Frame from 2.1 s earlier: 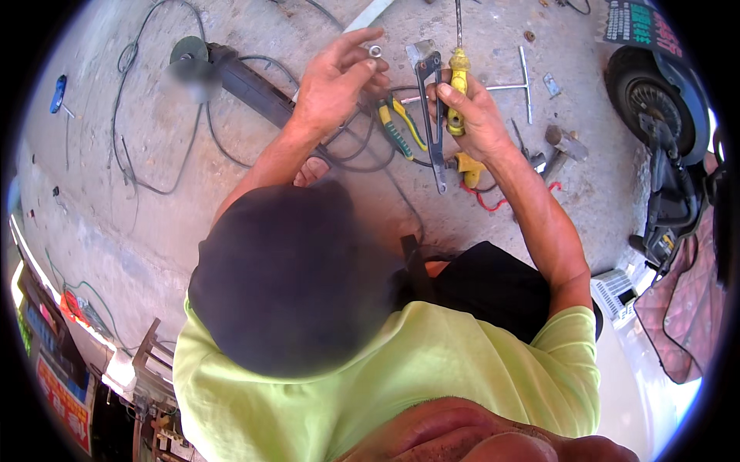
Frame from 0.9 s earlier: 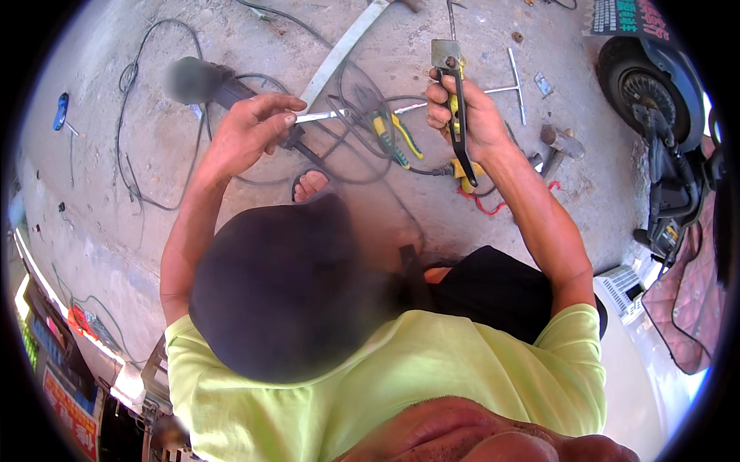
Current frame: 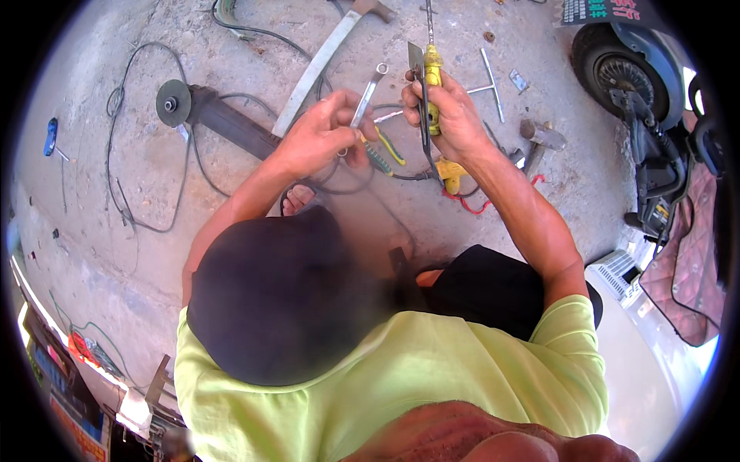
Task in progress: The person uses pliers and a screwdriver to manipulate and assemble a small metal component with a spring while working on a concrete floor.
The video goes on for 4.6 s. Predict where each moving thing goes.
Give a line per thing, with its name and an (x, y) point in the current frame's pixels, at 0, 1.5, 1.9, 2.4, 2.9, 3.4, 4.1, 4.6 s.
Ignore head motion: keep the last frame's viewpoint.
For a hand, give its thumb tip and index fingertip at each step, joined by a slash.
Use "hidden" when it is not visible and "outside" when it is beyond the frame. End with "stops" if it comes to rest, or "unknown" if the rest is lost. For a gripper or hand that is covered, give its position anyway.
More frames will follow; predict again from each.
yellow-handled screwdriver: (432, 60) (439, 61) (436, 61) (410, 55) (412, 85) (411, 93) (417, 97) (419, 116)
black triangular bracket with metal plate: (423, 104) (417, 75) (412, 76) (387, 77) (351, 93) (350, 96) (354, 82) (358, 95)
left hand: (359, 131)/(368, 112) (411, 99)/(408, 69) (404, 97)/(405, 67) (387, 91)/(380, 75) (351, 79)/(345, 81) (347, 86)/(343, 85) (352, 91)/(342, 82) (358, 105)/(346, 99)
right hand: (416, 84)/(406, 79) (415, 81)/(414, 74) (409, 77)/(415, 74) (396, 82)/(405, 72) (435, 110)/(428, 74) (434, 114)/(427, 83) (451, 120)/(428, 91) (432, 127)/(426, 122)

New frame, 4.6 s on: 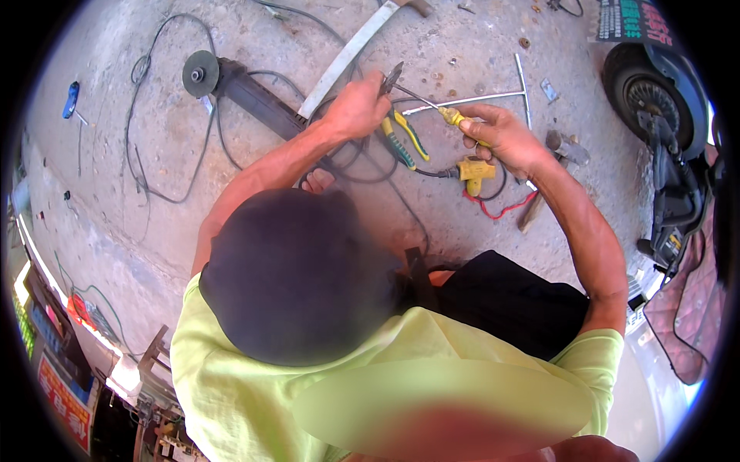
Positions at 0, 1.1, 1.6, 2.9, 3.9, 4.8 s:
yellow-handled screwdriver: (449, 113) (450, 110) (457, 112) (473, 77) (450, 92) (450, 88)
black triangular bracket with metal plate: (388, 85) (386, 79) (389, 78) (383, 62) (374, 74) (380, 72)
small silver combination wrench: hidden hidden hidden (343, 108) (341, 110) (341, 125)
left hand: (388, 95)/(377, 88) (386, 92)/(377, 79) (387, 88)/(376, 76) (385, 48)/(385, 43) (371, 56)/(373, 51) (381, 71)/(378, 67)
right hand: (461, 125)/(455, 120) (463, 126)/(465, 118) (473, 122)/(468, 126) (487, 92)/(474, 105) (469, 125)/(471, 93) (473, 120)/(470, 87)

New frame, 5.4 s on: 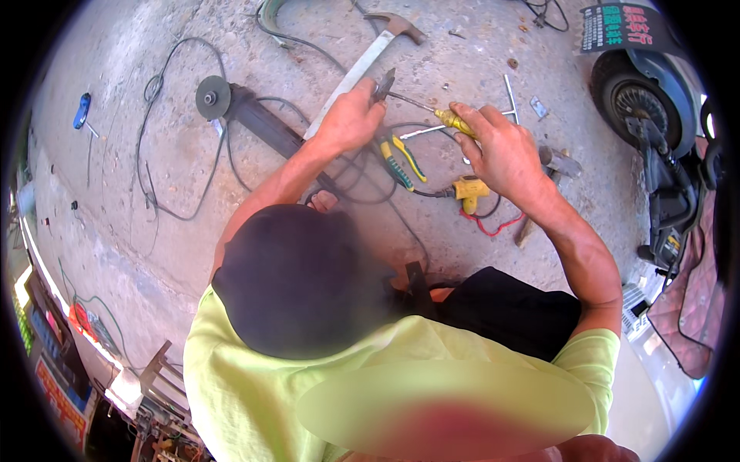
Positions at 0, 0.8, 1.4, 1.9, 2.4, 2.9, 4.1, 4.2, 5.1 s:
yellow-handled screwdriver: (444, 117) (450, 121) (447, 127) (447, 125) (440, 125) (442, 125) (443, 122) (442, 122) (437, 136)
black triangular bracket with metal plate: (382, 92) (386, 98) (384, 100) (386, 98) (379, 99) (381, 98) (380, 96) (381, 98) (379, 107)
left hand: (381, 104)/(370, 94) (385, 110)/(375, 103) (381, 112)/(370, 104) (385, 110)/(373, 105) (379, 110)/(369, 103) (380, 112)/(370, 104) (380, 109)/(369, 100) (379, 111)/(369, 102) (375, 118)/(365, 109)
right hand: (467, 139)/(456, 110) (464, 135)/(467, 114) (459, 141)/(464, 129) (460, 140)/(462, 127) (463, 146)/(456, 119) (456, 143)/(458, 122) (458, 137)/(460, 124) (458, 138)/(459, 127) (445, 147)/(445, 153)

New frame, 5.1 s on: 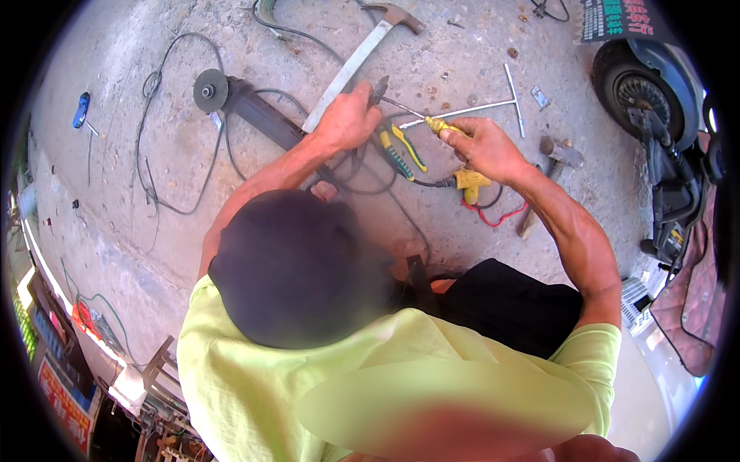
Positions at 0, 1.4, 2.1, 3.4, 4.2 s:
yellow-handled screwdriver: (436, 125) (441, 109) (438, 121) (479, 86) (468, 95)
black triangular bracket with metal plate: (377, 97) (376, 83) (378, 90) (438, 99) (429, 111)
left hand: (373, 109)/(363, 99) (376, 94)/(367, 83) (374, 96)/(365, 87) (385, 83)/(398, 83) (389, 61)/(395, 63)
right hand: (444, 136)/(445, 143) (457, 127)/(457, 106) (447, 133)/(444, 133) (447, 110)/(446, 100) (444, 119)/(439, 111)

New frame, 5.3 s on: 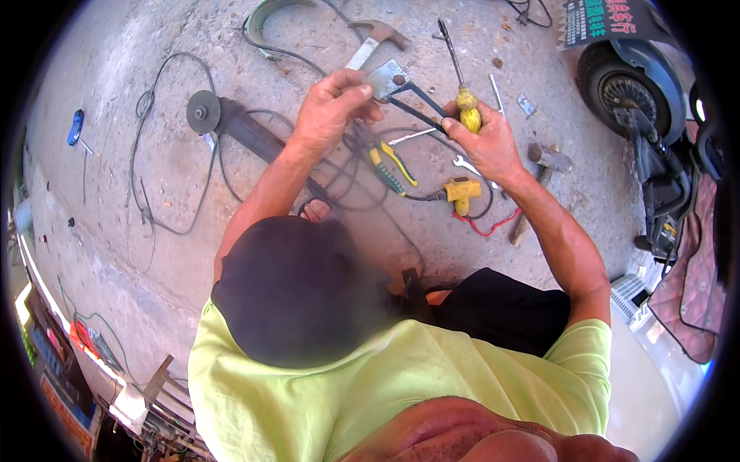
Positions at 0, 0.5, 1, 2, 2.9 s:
yellow-handled screwdriver: (465, 97) (466, 93) (454, 117) (458, 115) (528, 221)
black triangular bracket with metal plate: (413, 100) (418, 102) (428, 131) (422, 120) (453, 105)
left hand: (364, 87)/(373, 84) (374, 88)/(378, 84) (394, 92)/(389, 83) (395, 98)/(395, 96) (465, 83)/(459, 71)
right hand: (445, 122)/(445, 114) (447, 117)/(448, 116) (451, 128)/(432, 140) (438, 131)/(436, 139) (524, 234)/(525, 230)

